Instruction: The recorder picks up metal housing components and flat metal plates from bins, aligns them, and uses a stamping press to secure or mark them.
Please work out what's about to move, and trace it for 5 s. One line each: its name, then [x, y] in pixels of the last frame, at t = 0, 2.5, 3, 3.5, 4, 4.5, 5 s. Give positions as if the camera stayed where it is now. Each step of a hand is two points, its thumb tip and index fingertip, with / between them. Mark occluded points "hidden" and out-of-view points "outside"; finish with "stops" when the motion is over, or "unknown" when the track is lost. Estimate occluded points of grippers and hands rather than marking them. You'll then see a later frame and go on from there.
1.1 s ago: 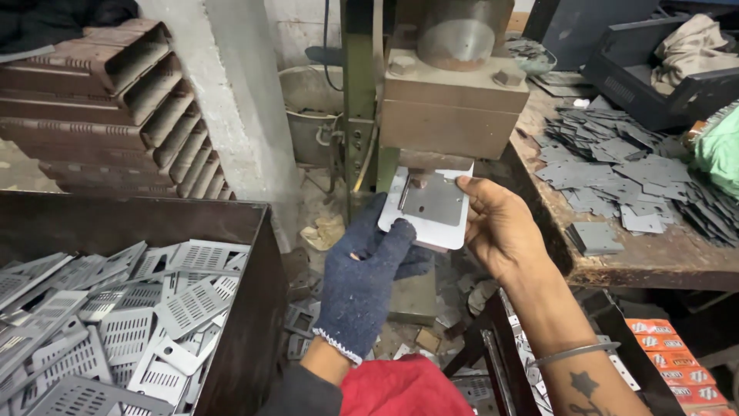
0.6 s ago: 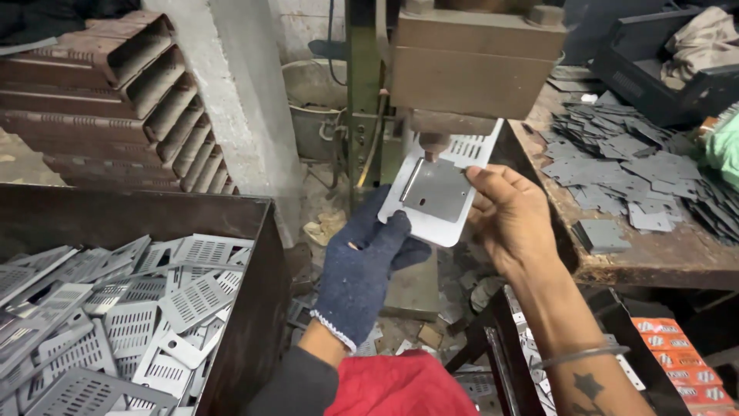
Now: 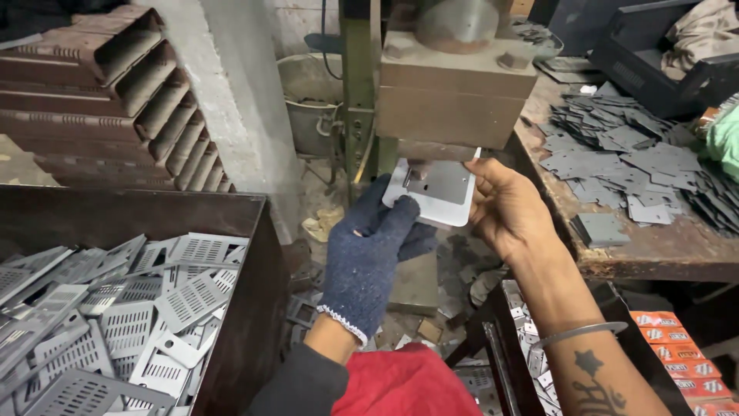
slotted metal housing: [193, 300] [203, 301] [117, 256] [369, 399] [395, 397] stops
left hand: [407, 207]/[399, 174] [207, 318]/[156, 306] [58, 314]/[59, 291] [366, 372]/[369, 354] outside/[401, 385] outside/[400, 402] outside/[401, 410]

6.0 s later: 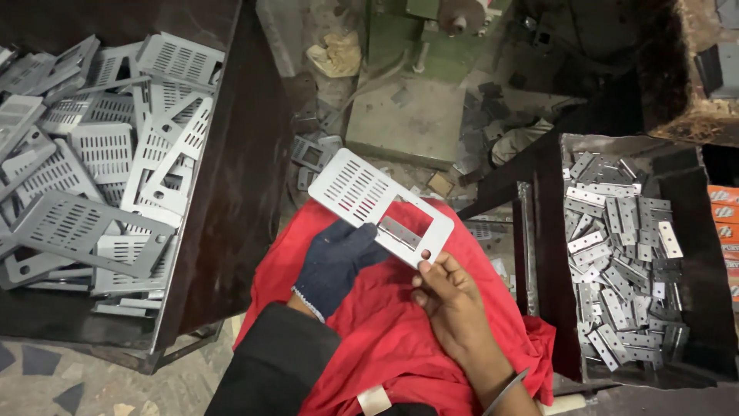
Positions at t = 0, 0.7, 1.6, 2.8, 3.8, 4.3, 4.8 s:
slotted metal housing: [381, 208] [383, 211] [378, 50] outside outside outside outside
small metal hinge: [400, 232] [397, 235] [415, 103] outside outside outside [403, 32]
left hand: [367, 228]/[378, 217] [365, 229]/[378, 216] [344, 98]/[363, 76] outside outside outside outside
right hand: [426, 265]/[426, 262] [426, 271]/[426, 269] [480, 184]/[473, 167] outside outside outside [586, 46]/[580, 60]

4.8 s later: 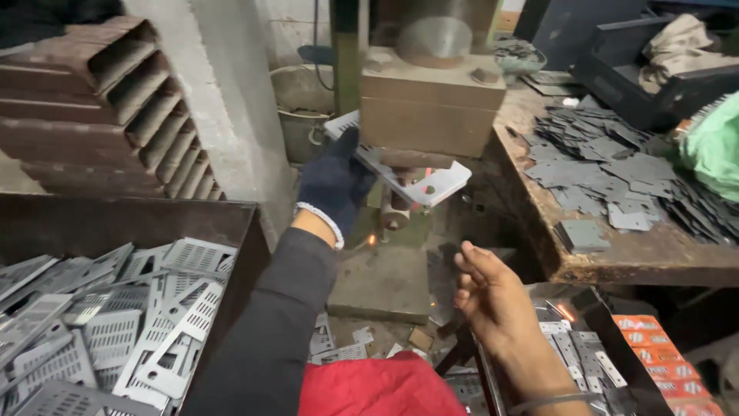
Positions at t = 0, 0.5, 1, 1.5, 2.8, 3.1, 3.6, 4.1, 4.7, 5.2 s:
slotted metal housing: [395, 168] [322, 294] outside [382, 359] [393, 376] [394, 376] [393, 377] [394, 378] [395, 380] [435, 319]
small metal hinge: [357, 241] [320, 319] [346, 350] [368, 377] hidden hidden hidden hidden hidden hidden
flat gray metal plate: [583, 233] [583, 233] [594, 233] [430, 317] [387, 398] [388, 399] [387, 399] [388, 400] [388, 403] [427, 345]
left hand: [355, 137]/[363, 137] [440, 250]/[449, 244] [397, 359]/[408, 346] [358, 399]/[372, 380] [363, 408]/[376, 387] [363, 408]/[376, 387] [362, 408]/[376, 388] [364, 412]/[378, 389] [365, 414]/[375, 389] [397, 358]/[409, 326]
right hand: [470, 244]/[471, 251] [588, 238]/[623, 239] [577, 244]/[622, 238] [435, 348]/[455, 300] [414, 385]/[410, 373] [414, 387]/[410, 373] [414, 388]/[410, 374] [414, 389]/[411, 375] [416, 392]/[413, 378] [465, 331]/[457, 316]

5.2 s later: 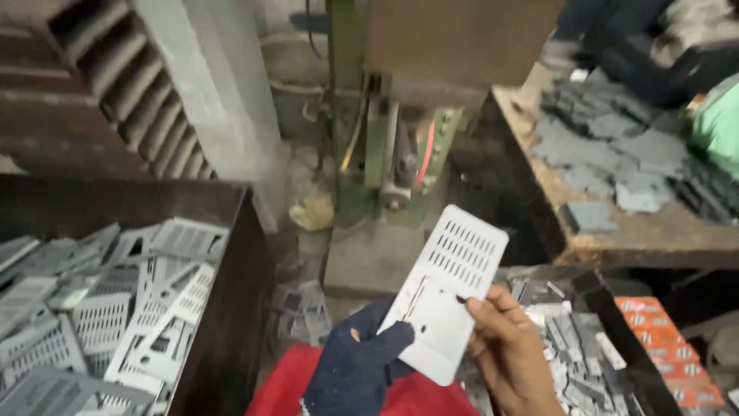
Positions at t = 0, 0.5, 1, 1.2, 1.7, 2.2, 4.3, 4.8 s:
slotted metal housing: [445, 292] [426, 166] [423, 174] [423, 171] [422, 175] [427, 167] hidden hidden
slotted metal housing: [171, 327] [171, 327] [171, 327] [171, 327] [171, 327] [171, 327] [165, 272] [181, 312]
flat gray metal plate: [436, 318] [426, 178] [429, 174] [430, 171] [428, 169] [431, 164] hidden hidden
left hand: [406, 331]/[418, 299] [396, 202]/[409, 194] [407, 195]/[412, 180] [404, 202]/[396, 170] [407, 198]/[400, 167] [411, 191]/[406, 165] [159, 300]/[150, 293] [196, 316]/[208, 296]
right hand: [476, 305]/[467, 289] [462, 163]/[452, 153] [456, 153]/[450, 147] [457, 149]/[452, 144] [458, 149]/[457, 142] [460, 143]/[455, 136] unknown

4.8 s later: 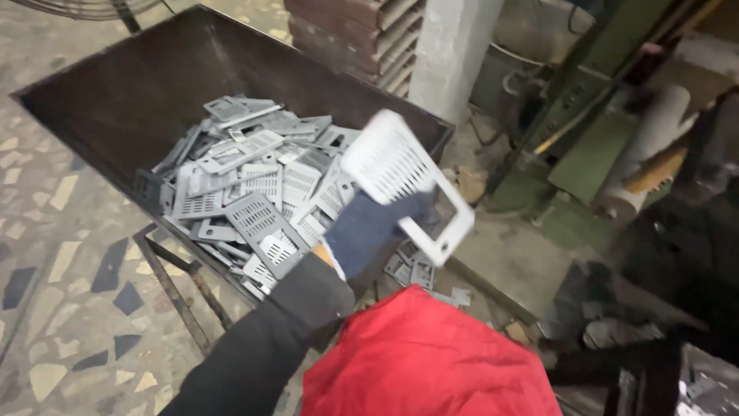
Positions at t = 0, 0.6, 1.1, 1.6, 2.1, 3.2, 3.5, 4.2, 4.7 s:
slotted metal housing: [406, 187] [498, 325] [516, 332] [515, 332] [514, 334] [516, 334] [517, 334] [507, 306] [512, 305]
small metal hinge: hidden hidden [517, 373] [510, 376] [515, 380] [520, 372] [497, 363] [494, 330] [497, 333]
left hand: [415, 197]/[423, 186] [475, 328]/[486, 316] [483, 336]/[502, 320] [484, 340]/[499, 321] [484, 343]/[498, 327] [487, 344]/[501, 328] [489, 347]/[504, 331] [469, 311]/[478, 297] [470, 314]/[480, 305]

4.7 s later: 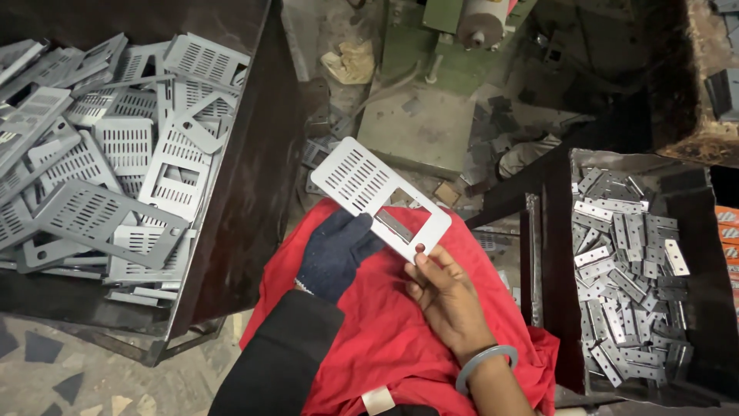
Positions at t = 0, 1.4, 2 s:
slotted metal housing: [380, 200] outside outside
small metal hinge: [395, 226] outside outside
left hand: [362, 220]/[371, 206] outside outside
right hand: [424, 258]/[422, 251] outside outside

